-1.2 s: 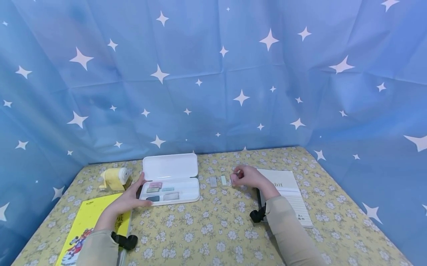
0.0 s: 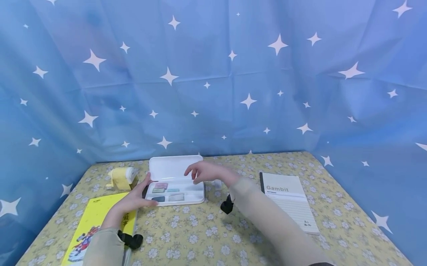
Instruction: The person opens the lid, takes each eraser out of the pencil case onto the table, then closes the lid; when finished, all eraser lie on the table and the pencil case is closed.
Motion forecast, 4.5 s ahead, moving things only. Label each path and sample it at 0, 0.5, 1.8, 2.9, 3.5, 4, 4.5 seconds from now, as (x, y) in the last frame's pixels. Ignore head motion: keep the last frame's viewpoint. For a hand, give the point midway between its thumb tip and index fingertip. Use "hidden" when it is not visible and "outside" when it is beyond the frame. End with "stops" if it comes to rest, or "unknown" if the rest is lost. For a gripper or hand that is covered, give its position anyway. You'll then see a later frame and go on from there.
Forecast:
light blue eraser: (173, 190) (173, 190) (173, 190) (181, 182) (190, 181) (208, 180) (224, 179)
right hand: (194, 180) (181, 184) (178, 189) (187, 182) (194, 180) (212, 179) (229, 179)

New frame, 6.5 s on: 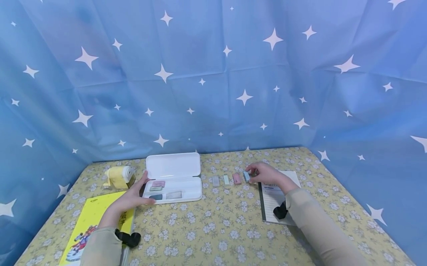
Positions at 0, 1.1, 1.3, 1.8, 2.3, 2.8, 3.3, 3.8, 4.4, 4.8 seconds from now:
gray-green eraser: (155, 188) (155, 188) (155, 188) (155, 188) (155, 188) (155, 188) (154, 189) (154, 188) (157, 184) (168, 181)
right hand: (252, 176) (236, 170) (220, 169) (183, 179) (165, 183) (161, 186) (161, 187) (161, 187) (162, 184) (172, 181)

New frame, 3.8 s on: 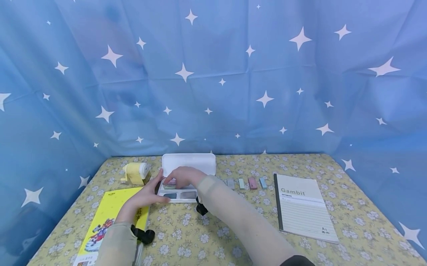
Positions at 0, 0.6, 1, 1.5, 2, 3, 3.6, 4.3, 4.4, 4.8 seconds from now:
gray-green eraser: (169, 187) (172, 183) (183, 181) (203, 180) (217, 183) (232, 196) (233, 199) stops
right hand: (176, 186) (177, 184) (187, 181) (206, 180) (222, 183) (235, 197) (238, 202) (237, 203) (237, 203) (237, 194)

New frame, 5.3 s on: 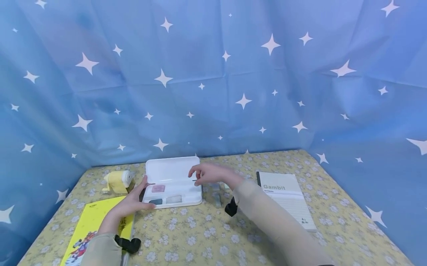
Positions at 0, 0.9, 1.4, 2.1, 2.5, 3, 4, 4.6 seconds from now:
pink eraser: (158, 188) (158, 188) (158, 188) (158, 188) (159, 187) (172, 185) (201, 193) (218, 193)
right hand: (196, 181) (164, 188) (162, 191) (162, 191) (164, 190) (176, 188) (204, 194) (221, 193)

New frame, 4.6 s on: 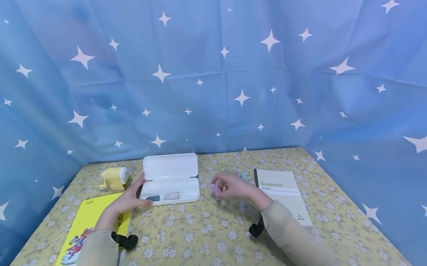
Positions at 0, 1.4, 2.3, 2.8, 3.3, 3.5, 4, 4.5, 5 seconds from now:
pink eraser: (216, 190) (226, 196) stops
right hand: (218, 191) (229, 198) (209, 185) (186, 185) (173, 193) (173, 196) (173, 198) (174, 196) (173, 194)

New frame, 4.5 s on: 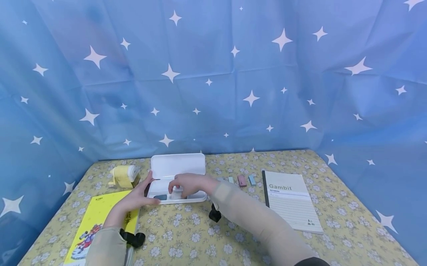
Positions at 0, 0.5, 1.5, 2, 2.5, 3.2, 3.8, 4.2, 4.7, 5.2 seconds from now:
white eraser: (176, 194) (177, 194) (200, 185) (223, 183) (240, 188) (245, 194) stops
right hand: (181, 196) (180, 194) (204, 182) (228, 179) (246, 184) (249, 190) (250, 191) (249, 192) (246, 186) (216, 183)

